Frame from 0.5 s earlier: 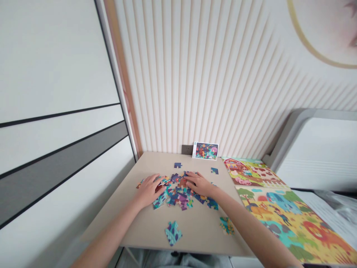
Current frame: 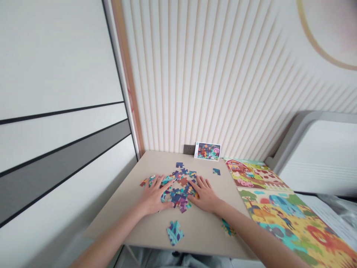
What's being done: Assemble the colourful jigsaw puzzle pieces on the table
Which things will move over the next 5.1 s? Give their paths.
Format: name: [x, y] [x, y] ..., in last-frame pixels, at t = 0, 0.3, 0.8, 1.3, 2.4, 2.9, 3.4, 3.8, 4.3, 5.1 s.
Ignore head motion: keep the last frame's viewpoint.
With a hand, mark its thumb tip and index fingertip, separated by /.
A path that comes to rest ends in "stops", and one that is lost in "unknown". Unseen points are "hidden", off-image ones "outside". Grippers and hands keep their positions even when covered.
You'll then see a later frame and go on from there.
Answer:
pile of colourful puzzle pieces: [177, 189] [179, 187] [179, 191] [180, 192] [167, 189] [166, 186] [166, 178] [164, 180] [168, 177] [165, 172]
navy corner piece: [179, 165] [179, 165] [179, 165] [179, 165] [179, 165] [187, 160] [195, 163] [195, 163] [196, 166] [198, 172]
left hand: [172, 205]/[172, 181] [177, 202]/[180, 181] [169, 197]/[168, 178] [174, 195]/[174, 178] [163, 188]/[164, 172] [183, 212]/[191, 187] [181, 191]/[184, 177] [150, 199]/[154, 175] [161, 191]/[166, 175] [190, 197]/[196, 188]
right hand: [189, 198]/[190, 182] [190, 194]/[192, 179] [184, 181]/[184, 169] [190, 186]/[187, 175] [168, 184]/[173, 172] [186, 166]/[185, 162] [208, 213]/[198, 192] [186, 189]/[181, 176] [194, 177]/[191, 169] [208, 182]/[203, 172]

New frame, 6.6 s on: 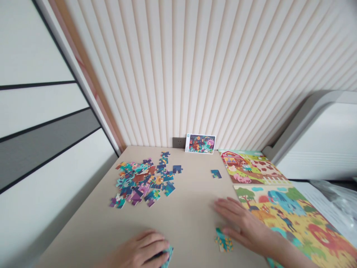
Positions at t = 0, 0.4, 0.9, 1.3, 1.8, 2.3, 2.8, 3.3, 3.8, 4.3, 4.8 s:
teal leaf-patterned corner piece: [167, 255] [188, 229] [186, 228] [186, 228] [185, 230] [182, 231] [182, 231] [182, 231] [181, 230] [184, 226] [174, 228]
yellow and green corner piece: [224, 240] [225, 229] [227, 227] [227, 227] [223, 223] stops
left hand: [157, 267]/[177, 258] [187, 235]/[195, 221] [172, 180]/[179, 171] [173, 180]/[178, 170] [181, 240]/[189, 231] [179, 241]/[186, 230] [178, 242]/[185, 230] [178, 243]/[185, 231] [183, 246]/[181, 224] [177, 242]/[180, 218] [163, 236]/[175, 218]
right hand: [227, 230]/[214, 206] [235, 238]/[221, 223] [215, 176]/[210, 172] [219, 180]/[214, 174] [232, 235]/[223, 223] [236, 232]/[227, 222] [236, 234]/[227, 222] [236, 233]/[227, 222] [236, 234]/[227, 222] [236, 234]/[226, 221] [239, 241]/[231, 230]

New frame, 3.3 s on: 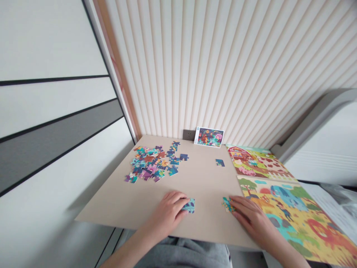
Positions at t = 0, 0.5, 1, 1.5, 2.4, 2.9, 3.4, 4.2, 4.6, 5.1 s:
teal leaf-patterned corner piece: [189, 205] [188, 205] [190, 202] [182, 203] stops
left hand: [186, 211]/[192, 203] [190, 214]/[189, 198] [185, 211]/[188, 193] [174, 205]/[184, 193] [174, 206]/[181, 194] [174, 206]/[181, 193] [174, 206]/[181, 194] [180, 162]/[185, 161] [175, 167]/[181, 161] [176, 168]/[179, 161]
right hand: [236, 213]/[229, 204] [236, 213]/[229, 203] [236, 213]/[228, 203] [238, 218]/[232, 209] [245, 212]/[244, 195] [245, 209]/[243, 192] [246, 209]/[243, 192] [215, 177]/[210, 169] stops

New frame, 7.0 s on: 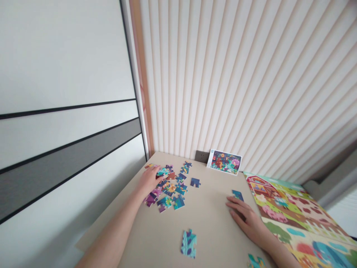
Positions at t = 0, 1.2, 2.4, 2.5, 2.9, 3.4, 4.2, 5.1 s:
turquoise puzzle piece: [162, 173] [189, 190] [197, 209] [197, 209] [196, 211] [194, 203] [180, 192] [180, 192]
left hand: [163, 176]/[162, 168] [184, 194]/[191, 184] [195, 219]/[195, 204] [195, 216]/[195, 204] [193, 212]/[198, 204] [191, 204]/[195, 198] [149, 179]/[148, 177] [136, 207]/[136, 199]

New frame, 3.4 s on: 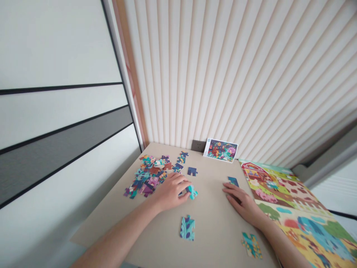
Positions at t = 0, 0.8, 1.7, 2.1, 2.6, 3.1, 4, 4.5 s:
turquoise puzzle piece: [192, 192] [178, 181] [178, 181] [178, 181] [178, 181] [178, 181] hidden hidden
purple, white and teal puzzle piece: [131, 192] hidden [132, 195] [131, 197] [133, 200] [134, 203] [133, 200] [133, 200]
navy edge piece with red spot: hidden hidden hidden hidden hidden hidden [157, 169] [165, 160]
left hand: [189, 193]/[193, 187] [144, 171]/[144, 169] [133, 199]/[133, 191] [136, 200]/[130, 189] [136, 199]/[134, 195] [136, 199]/[138, 190] [159, 171]/[161, 165] [168, 161]/[168, 156]

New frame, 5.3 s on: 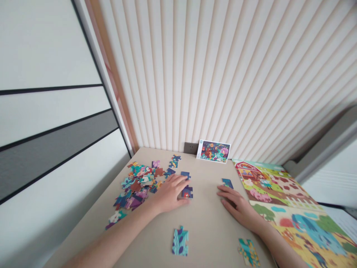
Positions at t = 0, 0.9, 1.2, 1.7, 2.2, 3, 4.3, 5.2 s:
left hand: [189, 200]/[192, 183] [175, 185]/[185, 178] [176, 184]/[185, 178] [177, 184]/[186, 178] [178, 186]/[187, 181] [183, 191]/[185, 179] [152, 174]/[152, 168] [148, 170]/[150, 169]
right hand: [225, 202]/[218, 195] [190, 196]/[186, 188] [187, 191]/[184, 188] [188, 191]/[185, 188] [188, 191]/[183, 181] [224, 197]/[219, 195] [224, 201]/[218, 195] [224, 201]/[218, 196]

